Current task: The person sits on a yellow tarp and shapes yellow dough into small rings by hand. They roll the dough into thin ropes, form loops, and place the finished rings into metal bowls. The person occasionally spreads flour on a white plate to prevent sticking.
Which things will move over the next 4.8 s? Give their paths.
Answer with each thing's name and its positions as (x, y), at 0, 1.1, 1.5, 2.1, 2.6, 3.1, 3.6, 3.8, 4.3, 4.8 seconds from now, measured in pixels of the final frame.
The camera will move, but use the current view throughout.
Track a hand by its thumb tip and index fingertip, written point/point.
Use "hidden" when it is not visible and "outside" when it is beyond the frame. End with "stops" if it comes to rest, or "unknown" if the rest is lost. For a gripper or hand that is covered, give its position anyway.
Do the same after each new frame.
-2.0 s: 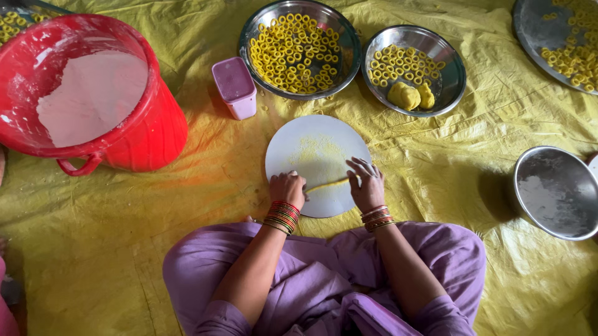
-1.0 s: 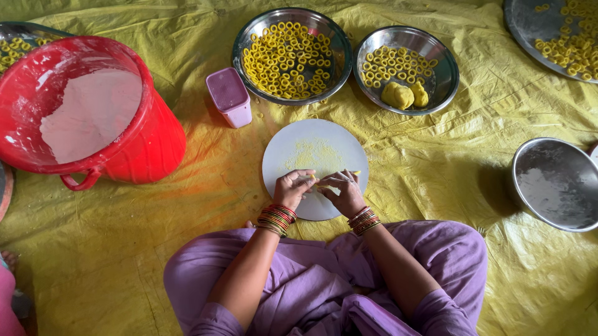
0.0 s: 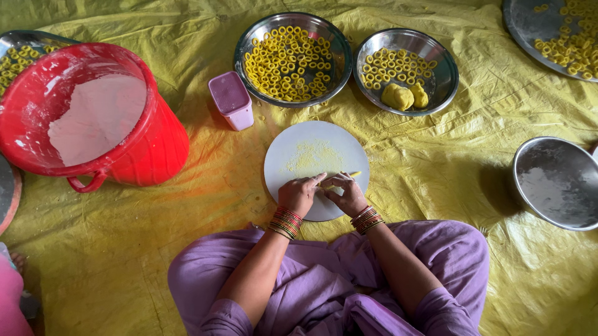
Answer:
yellow dough rope: (329, 180) (330, 183) (334, 187) (337, 183) (337, 185) (336, 187) (337, 186) (337, 186) (340, 184) (314, 184)
small yellow dough ring: hidden hidden hidden (315, 188) (319, 190) (320, 188) (410, 73) (418, 62) hidden hidden
left hand: (315, 188)/(325, 172) (314, 182)/(312, 166) (310, 178)/(315, 166) (310, 182)/(317, 173) (312, 184)/(318, 177) (314, 182)/(315, 173) (315, 185)/(314, 179) (324, 199)/(316, 187) (316, 194)/(317, 195) (288, 177)/(287, 169)
right hand: (324, 194)/(322, 186) (324, 193)/(322, 185) (330, 180)/(319, 180) (325, 188)/(321, 183) (328, 190)/(325, 185) (328, 189)/(326, 184) (413, 67)/(409, 64) (426, 55)/(420, 50) (361, 176)/(360, 165) (319, 215)/(327, 172)

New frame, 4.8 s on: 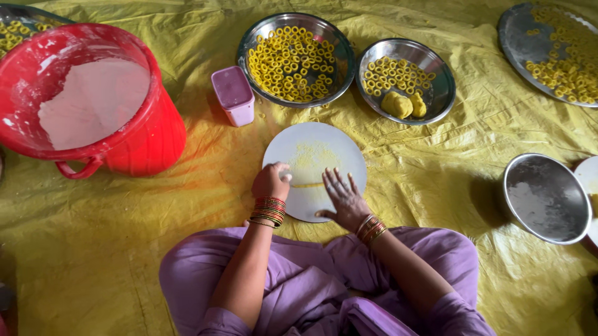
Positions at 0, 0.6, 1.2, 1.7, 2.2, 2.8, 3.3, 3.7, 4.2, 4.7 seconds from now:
yellow dough rope: (313, 185) (312, 168) (319, 157) (325, 188) (323, 184) (326, 172) (331, 160) (328, 174) (325, 163) (330, 160)
left hand: (287, 176)/(286, 168) (278, 157)/(272, 148) (287, 160)/(281, 152) (293, 157)/(287, 150) (275, 150)/(276, 142) (278, 175)/(275, 154) (279, 182)/(277, 161) (280, 185)/(277, 157) stops
right hand: (315, 216)/(325, 174) (302, 182)/(322, 149) (307, 154)/(332, 129) (300, 229)/(312, 188) (291, 208)/(313, 175) (296, 184)/(323, 154) (308, 153)/(333, 127) (314, 206)/(337, 173) (309, 180)/(334, 151) (324, 170)/(348, 140)

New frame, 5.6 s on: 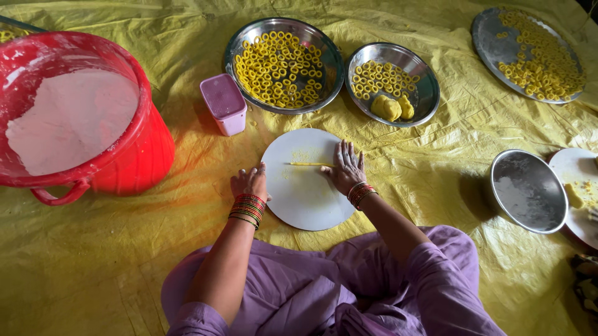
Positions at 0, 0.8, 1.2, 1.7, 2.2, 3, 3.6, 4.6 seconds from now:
yellow dough rope: (320, 164) (320, 163) (326, 187) (324, 169) (324, 178) (320, 160) (317, 165) (320, 171)
right hand: (318, 170)/(339, 141) (324, 168)/(344, 140) (347, 209)/(366, 175) (330, 183)/(349, 153) (331, 198)/(348, 168) (309, 176)/(329, 147) (303, 181)/(323, 152) (292, 190)/(314, 159)

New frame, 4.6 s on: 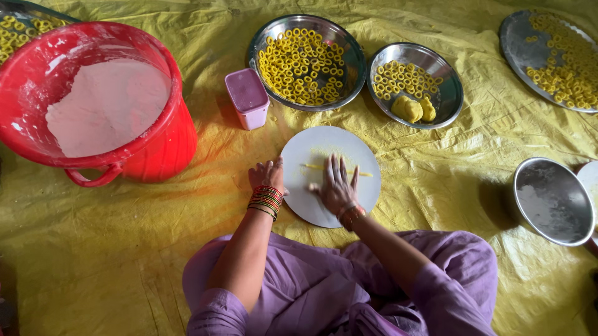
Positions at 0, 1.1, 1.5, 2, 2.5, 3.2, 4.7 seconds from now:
yellow dough rope: (336, 170) (339, 186) (337, 184) (338, 172) (334, 181) stops
left hand: (286, 194)/(278, 156) (273, 172)/(271, 158) (274, 176)/(267, 163) (271, 179)/(264, 167) (270, 172)/(268, 167) (266, 170)/(267, 164) (267, 172)/(264, 166)
right hand: (308, 187)/(331, 157) (289, 208)/(306, 173) (285, 206)/(307, 173) (308, 167)/(333, 141) (311, 211)/(336, 180) (327, 211)/(349, 182) (345, 210)/(364, 183)

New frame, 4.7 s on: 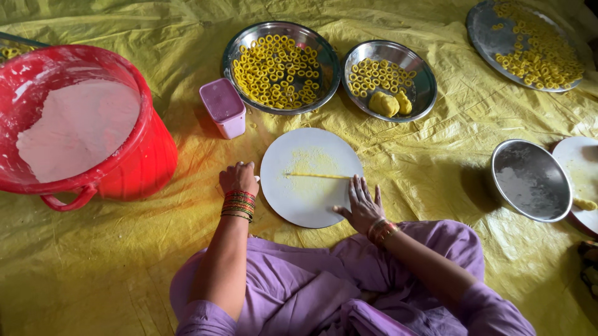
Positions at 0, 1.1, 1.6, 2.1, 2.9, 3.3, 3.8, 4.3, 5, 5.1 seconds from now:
yellow dough rope: (320, 175) (321, 166) (319, 184) (320, 173) (317, 190) (316, 196) (313, 193) (313, 185) (321, 182) (322, 182)
left hand: (254, 177)/(250, 171) (255, 179)/(250, 173) (258, 178)/(255, 172) (257, 177)/(252, 172) (257, 172)/(261, 165) (287, 194)/(286, 186) (298, 187)/(296, 183) (308, 184)/(306, 173) (318, 182)/(316, 169) (318, 183)/(317, 169)
right hand: (335, 207)/(351, 179) (303, 185)/(323, 156) (302, 224)/(316, 187) (286, 193)/(309, 160) (272, 223)/(281, 188) (346, 193)/(349, 181) (317, 207)/(316, 186) (320, 198)/(317, 186) (327, 186)/(322, 183) (328, 185)/(322, 182)

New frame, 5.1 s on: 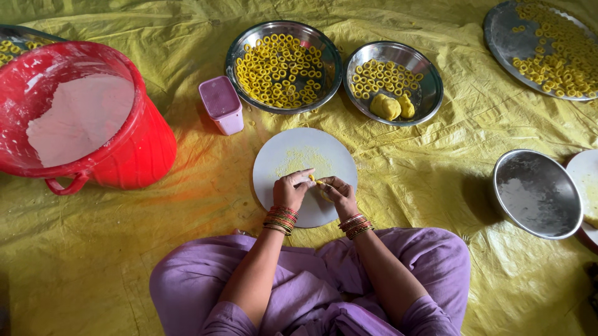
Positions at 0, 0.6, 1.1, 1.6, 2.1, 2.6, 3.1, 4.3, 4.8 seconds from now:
left hand: (312, 182)/(312, 169) (307, 186)/(310, 167) (296, 177)/(292, 164) (308, 182)/(311, 177) (310, 184)/(311, 176) (309, 182)/(309, 174) (313, 182)/(312, 175) (307, 180)/(308, 169) (307, 178)/(305, 169)
right hand: (323, 185)/(319, 182) (329, 184)/(322, 183) (317, 193)/(315, 184) (314, 194)/(319, 183) (317, 190)/(320, 183) (324, 186)/(325, 182) (318, 189)/(320, 182) (325, 183)/(322, 179) (323, 184)/(320, 178)

